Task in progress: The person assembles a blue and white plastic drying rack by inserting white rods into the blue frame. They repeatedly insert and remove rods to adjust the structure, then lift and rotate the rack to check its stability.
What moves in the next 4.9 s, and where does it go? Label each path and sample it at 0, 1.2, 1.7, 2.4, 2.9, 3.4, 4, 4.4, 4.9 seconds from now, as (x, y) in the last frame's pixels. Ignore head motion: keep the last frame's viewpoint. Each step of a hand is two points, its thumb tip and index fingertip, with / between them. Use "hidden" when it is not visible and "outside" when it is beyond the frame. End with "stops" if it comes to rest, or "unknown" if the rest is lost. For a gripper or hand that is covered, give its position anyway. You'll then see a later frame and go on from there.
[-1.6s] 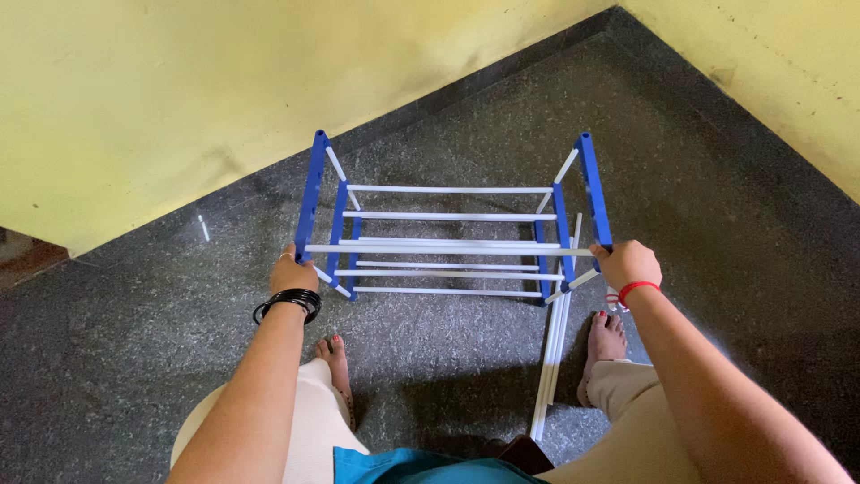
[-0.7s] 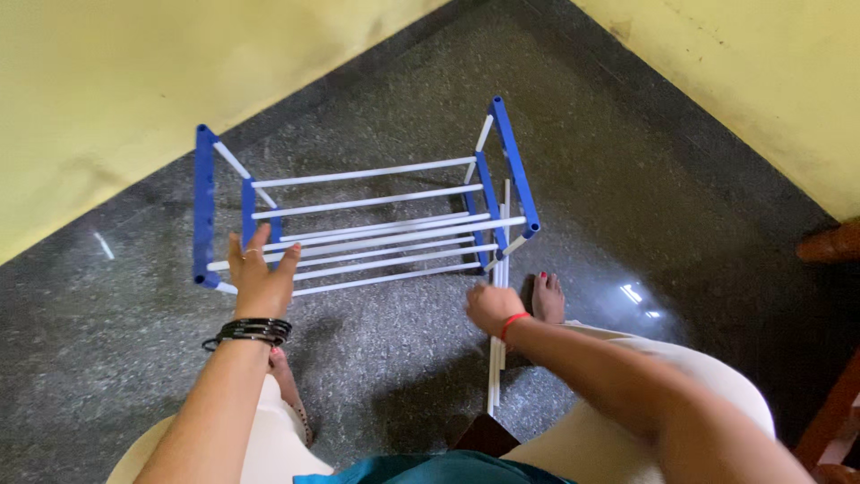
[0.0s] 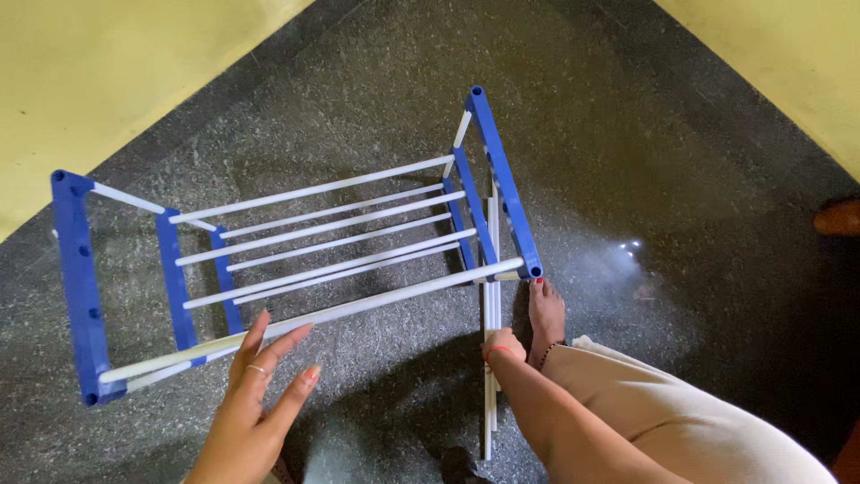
white plastic rod: hidden (654, 48) (384, 95) (460, 214) (526, 263) (491, 301) (520, 321) (471, 337) (353, 282)
small crumpled white wipe: hidden (596, 279) (380, 445) (430, 319) (368, 419) hidden hidden hidden (818, 269)
left hand: (315, 374)/(309, 332) (315, 366)/(299, 330) (371, 413)/(381, 346) (337, 381)/(333, 357) (344, 397)/(335, 378) (293, 418)/(293, 386) (326, 423)/(328, 395) (264, 441)/(263, 398) (167, 426)/(159, 389)
right hand: (481, 344)/(503, 338) (605, 198)/(589, 214) (364, 354)/(367, 356) (449, 312)/(464, 284) (364, 410)/(333, 385) (509, 327)/(453, 321) (426, 374)/(406, 367) (522, 342)/(480, 325) (804, 270)/(826, 243)

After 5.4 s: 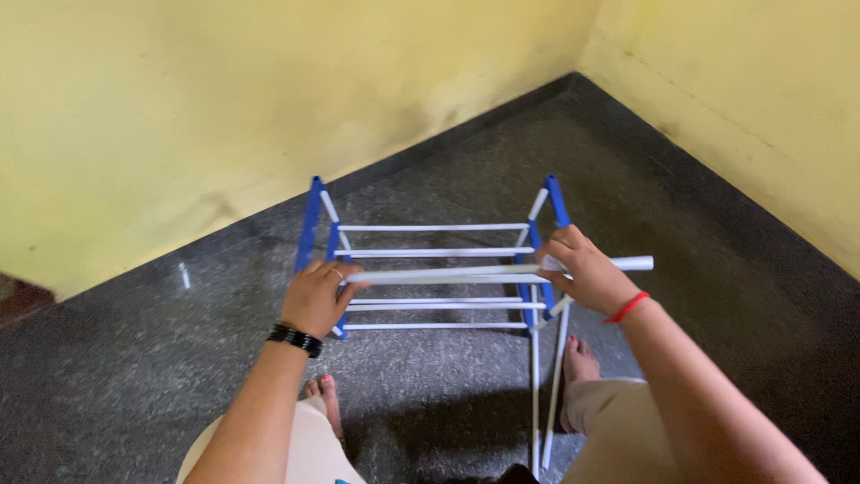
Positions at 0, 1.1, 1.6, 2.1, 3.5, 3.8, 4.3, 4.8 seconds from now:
white plastic rod: (490, 270) (475, 247) (473, 250) (465, 248) (420, 250) stops
small crumpled white wipe: (552, 263) (513, 244) (509, 247) (500, 246) (574, 263) stops
left hand: (363, 286)/(355, 276) (331, 301)/(306, 276) (325, 306)/(308, 274) (313, 275)/(301, 254) (430, 269)/(435, 260) stops
right hand: (540, 276)/(536, 259) (500, 254)/(501, 243) (498, 255)/(496, 246) (497, 252)/(488, 242) (562, 239)/(549, 249) (561, 241)/(551, 253) (558, 239)/(567, 264) (560, 237)/(556, 253)

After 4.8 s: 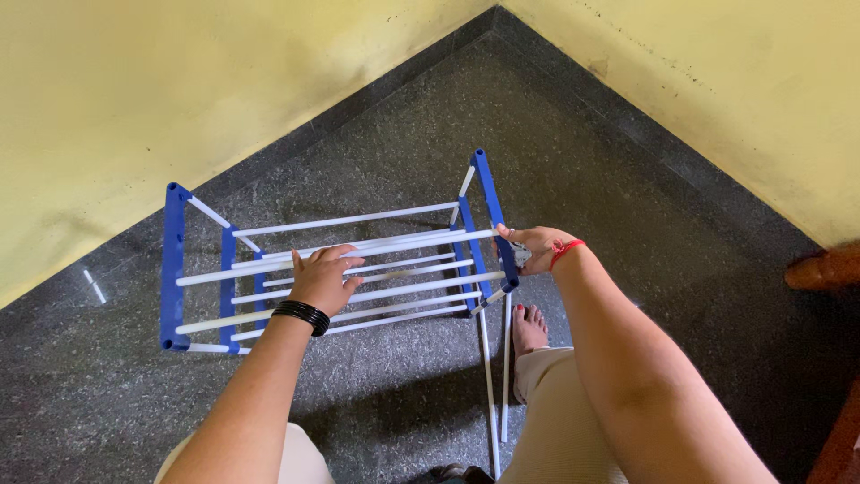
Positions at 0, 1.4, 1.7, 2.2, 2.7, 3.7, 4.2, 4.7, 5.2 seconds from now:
white plastic rod: (507, 350) (507, 350) (507, 350) (507, 350) (507, 350) (507, 350) (507, 350) (507, 350) (505, 320)
small crumpled white wipe: (520, 251) (517, 250) (516, 251) (518, 250) (522, 251) (519, 251) (540, 256) (553, 244) (566, 230)
left hand: (359, 280)/(361, 266) (379, 264)/(391, 253) (378, 264)/(390, 253) (377, 265)/(387, 255) (378, 265)/(388, 257) (379, 266)/(390, 255) (374, 277)/(374, 247) (347, 321)/(350, 277) (349, 325)/(349, 273)
right hand: (500, 222)/(498, 240) (502, 233)/(493, 238) (501, 234)/(495, 242) (497, 240)/(497, 244) (497, 233)/(491, 242) (493, 236)/(494, 252) (534, 229)/(533, 234) (516, 304)/(513, 304) (510, 304)/(513, 312)

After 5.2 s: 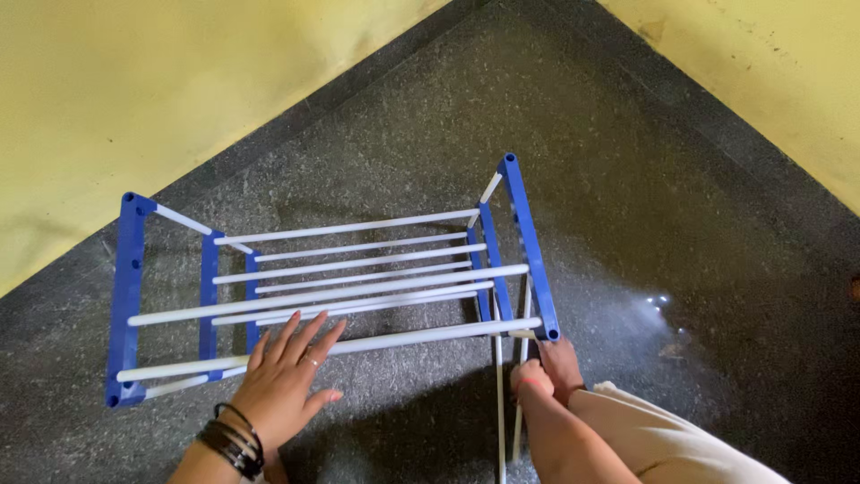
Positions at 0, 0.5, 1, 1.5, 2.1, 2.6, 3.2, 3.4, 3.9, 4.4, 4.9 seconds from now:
blue and white plastic rack: (343, 289) (343, 289) (341, 362) outside stops
white plastic rod: (524, 356) (635, 203) (457, 222) (395, 236) (332, 307) (253, 283) (374, 304) (356, 293) (241, 282) (263, 247) (441, 244)
small crumpled white wipe: (604, 261) (623, 247) (518, 272) (460, 260) (474, 279) (487, 297) (432, 335) (444, 321) (520, 280) (400, 338) (429, 322)
left hand: (339, 391)/(340, 322) (348, 382)/(344, 310) (182, 319)/(139, 288) (201, 271)/(194, 253) (270, 324)/(298, 315) (199, 310)/(235, 298) (333, 316)/(362, 300) (309, 310)/(336, 298) (218, 308)/(248, 293) (326, 321)/(334, 269) (441, 396)/(454, 382)
right hand: (530, 333)/(532, 339) (610, 243)/(628, 244) (514, 276)/(497, 248) (462, 263)/(432, 243) (338, 370)/(322, 315) (479, 311)/(488, 285) (430, 346)/(430, 328) (430, 345)/(439, 317) (512, 297)/(502, 249) (387, 360)/(389, 316) (427, 319)/(406, 275)

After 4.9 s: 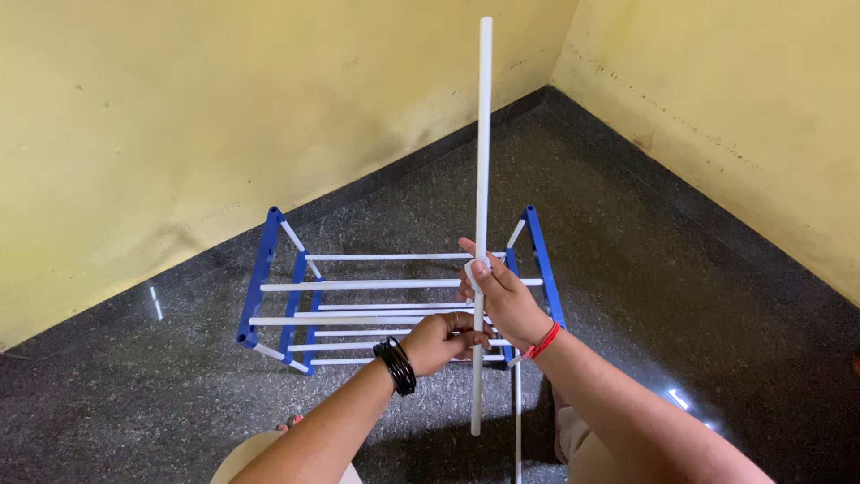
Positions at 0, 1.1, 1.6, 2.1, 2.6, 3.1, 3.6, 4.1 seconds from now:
blue and white plastic rack: (403, 296) (403, 296) (426, 302) (431, 299) (429, 299) (433, 298) (408, 298) (393, 298)
white plastic rod: (481, 235) (451, 199) (451, 252) (445, 258) (443, 258) (440, 260) (414, 258) (392, 261)
small crumpled white wipe: (476, 272) (459, 266) (461, 255) (439, 263) (435, 262) (433, 262) (500, 220) (549, 273)
left hand: (478, 336)/(487, 333) (452, 322)/(452, 312) (276, 283)/(254, 273) (284, 288)/(266, 270) (284, 288)/(267, 269) (280, 299)/(268, 268) (321, 275)/(288, 251) (399, 264)/(400, 258)
right hand: (477, 263)/(461, 246) (442, 269)/(435, 262) (446, 261)/(439, 247) (429, 266)/(421, 255) (425, 264)/(418, 254) (423, 264)/(422, 259) (491, 223)/(485, 211) (534, 248)/(525, 262)

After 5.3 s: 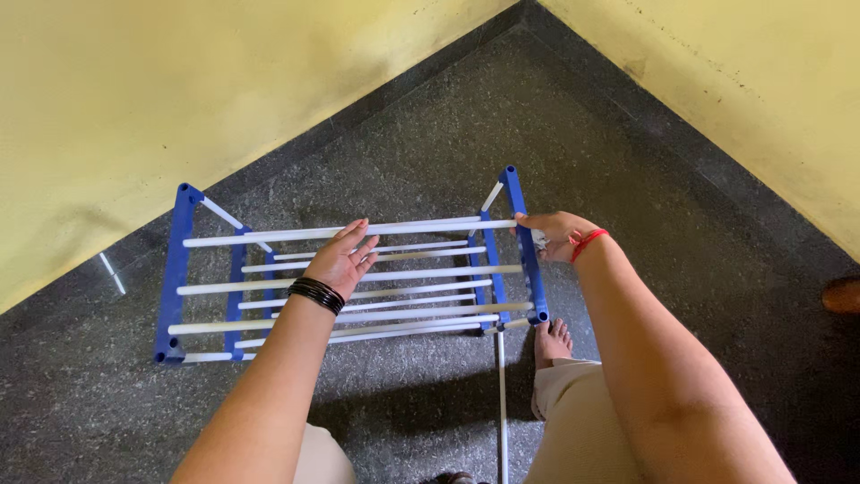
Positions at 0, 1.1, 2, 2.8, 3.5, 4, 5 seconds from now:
blue and white plastic rack: (357, 273) (355, 274) (366, 254) (378, 266) (389, 297) (364, 306) (364, 306)
white plastic rod: (501, 380) (501, 380) (504, 375) (561, 249) (453, 245) (290, 265) (311, 365)
small crumpled white wipe: (539, 239) hidden hidden hidden hidden (373, 270) hidden
left hand: (361, 226)/(364, 220) (367, 228)/(361, 219) (331, 261)/(329, 240) (196, 279)/(160, 251) (216, 283)/(191, 259) (343, 242)/(363, 244) (384, 321)/(404, 311)
right hand: (517, 214)/(511, 229) (506, 221)/(524, 223) (532, 333)/(537, 331) (561, 253)/(564, 254) (472, 227)/(462, 210) (352, 286)/(378, 247) (363, 361)/(380, 292)

